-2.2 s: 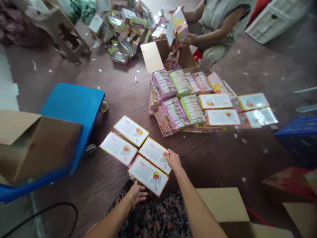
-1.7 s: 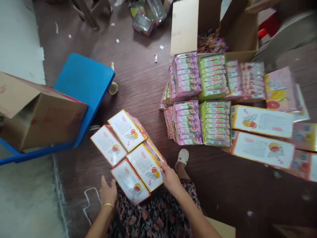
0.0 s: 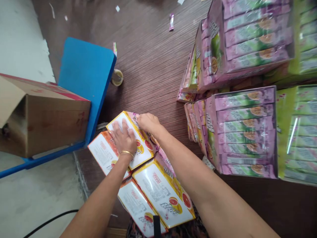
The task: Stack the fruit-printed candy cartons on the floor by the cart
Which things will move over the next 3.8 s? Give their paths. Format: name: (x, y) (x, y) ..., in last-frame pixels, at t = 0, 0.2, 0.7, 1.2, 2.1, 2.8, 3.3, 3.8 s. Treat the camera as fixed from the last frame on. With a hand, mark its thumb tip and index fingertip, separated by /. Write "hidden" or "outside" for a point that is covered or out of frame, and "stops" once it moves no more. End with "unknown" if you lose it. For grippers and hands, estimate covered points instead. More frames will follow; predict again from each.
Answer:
small white utility knife: hidden hidden (145, 123) hidden hidden hidden (180, 148) (183, 178)

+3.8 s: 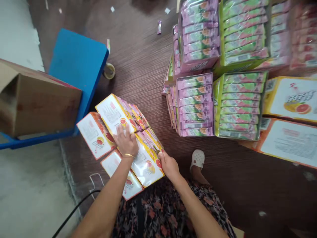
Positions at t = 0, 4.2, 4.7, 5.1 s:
small white utility knife: (159, 153) (172, 163) (152, 158) (145, 159)
left hand: (132, 133)/(127, 124) (137, 137)/(134, 127) (139, 157)/(135, 145) (136, 163)/(133, 151)
right hand: (162, 152)/(161, 155) (168, 160)/(167, 159) (148, 159)/(151, 155) (139, 159)/(144, 156)

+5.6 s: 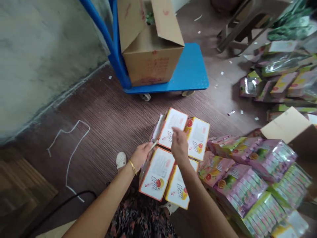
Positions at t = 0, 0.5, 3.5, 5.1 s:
small white utility knife: (154, 145) (163, 120) (145, 140) (155, 152)
left hand: (154, 142)/(153, 151) (164, 120)/(162, 122) (145, 140)/(144, 144) (152, 159)/(153, 160)
right hand: (175, 134)/(172, 129) (172, 125)/(176, 117) unknown

